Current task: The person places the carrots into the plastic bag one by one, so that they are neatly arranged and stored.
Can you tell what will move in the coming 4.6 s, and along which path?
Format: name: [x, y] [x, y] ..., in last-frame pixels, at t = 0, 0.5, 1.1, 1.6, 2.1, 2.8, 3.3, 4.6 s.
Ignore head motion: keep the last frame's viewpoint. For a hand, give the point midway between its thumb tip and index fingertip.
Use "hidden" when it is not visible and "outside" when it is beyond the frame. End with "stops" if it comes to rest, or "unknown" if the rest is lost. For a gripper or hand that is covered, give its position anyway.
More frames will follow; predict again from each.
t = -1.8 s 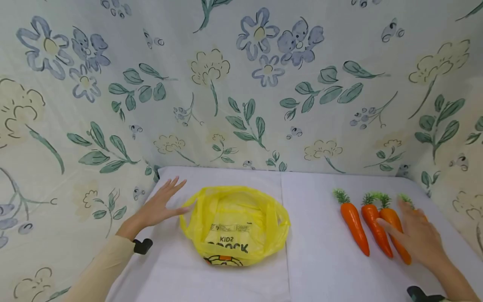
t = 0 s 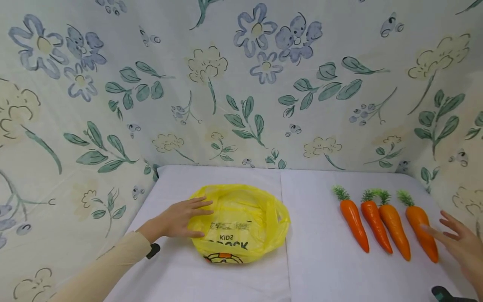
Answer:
orange toy carrot: [422, 232] [422, 232] [422, 232] [421, 231] [422, 231] [428, 226] [421, 224] [392, 221]
right hand: [443, 223] [445, 225] [437, 231] [436, 232] [436, 234] [441, 228] [434, 226] [404, 216]

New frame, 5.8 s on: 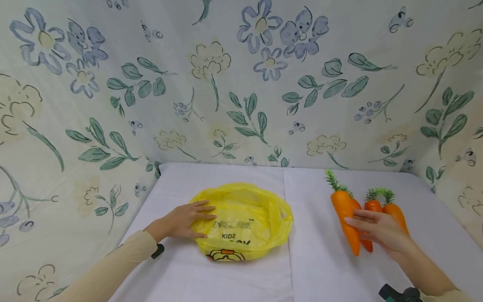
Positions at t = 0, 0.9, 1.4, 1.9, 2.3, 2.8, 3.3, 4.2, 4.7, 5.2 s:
orange toy carrot: [346, 220] [314, 219] [296, 221] [279, 221] [265, 224] [254, 228] [247, 229] [237, 223] [231, 222] [226, 222]
right hand: [357, 215] [320, 215] [299, 216] [282, 218] [267, 222] [255, 227] [249, 228] [239, 222] [234, 223] [229, 222]

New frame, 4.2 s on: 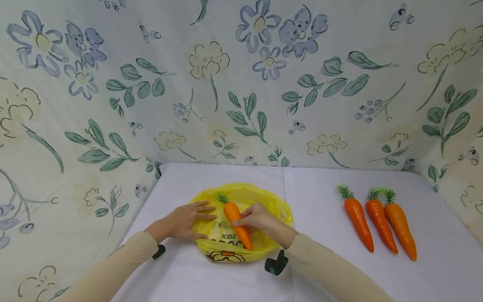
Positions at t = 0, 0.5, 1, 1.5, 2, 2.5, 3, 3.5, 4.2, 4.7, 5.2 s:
orange toy carrot: [237, 223] [231, 223] [225, 222] [222, 222] [219, 223] stops
right hand: [239, 223] [233, 223] [229, 223] [226, 222] [224, 223] [224, 224] [222, 225] [220, 225] [221, 226] [223, 223] [224, 214]

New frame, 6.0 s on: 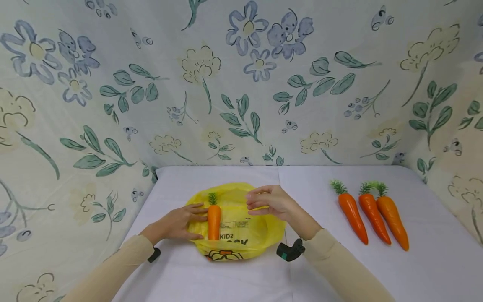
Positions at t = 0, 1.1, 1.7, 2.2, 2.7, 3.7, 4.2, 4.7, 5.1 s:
right hand: [251, 197] [293, 188] [322, 186] [358, 184] [383, 188] [410, 199] [411, 207] [404, 217] [406, 216]

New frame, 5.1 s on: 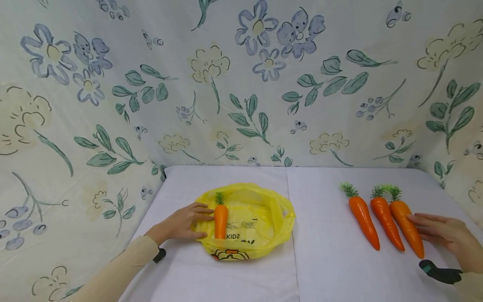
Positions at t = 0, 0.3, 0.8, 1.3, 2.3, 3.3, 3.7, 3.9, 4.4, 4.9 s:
orange toy carrot: [407, 226] [407, 226] [407, 226] [407, 226] [408, 224] [417, 223] [418, 221] [417, 220] [409, 214] [398, 211]
right hand: [421, 221] [422, 221] [419, 220] [417, 222] [419, 223] [431, 219] [431, 216] [431, 215] [426, 212] [415, 206]

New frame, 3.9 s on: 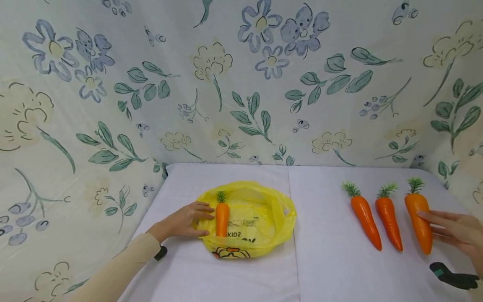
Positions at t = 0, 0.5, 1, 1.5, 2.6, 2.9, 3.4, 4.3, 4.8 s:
orange toy carrot: [420, 221] [413, 215] [403, 212] [387, 208] [359, 207] [351, 206] [337, 204] [311, 204] [297, 206]
right hand: [434, 216] [429, 213] [418, 206] [400, 198] [370, 197] [361, 197] [345, 195] [316, 194] [300, 197]

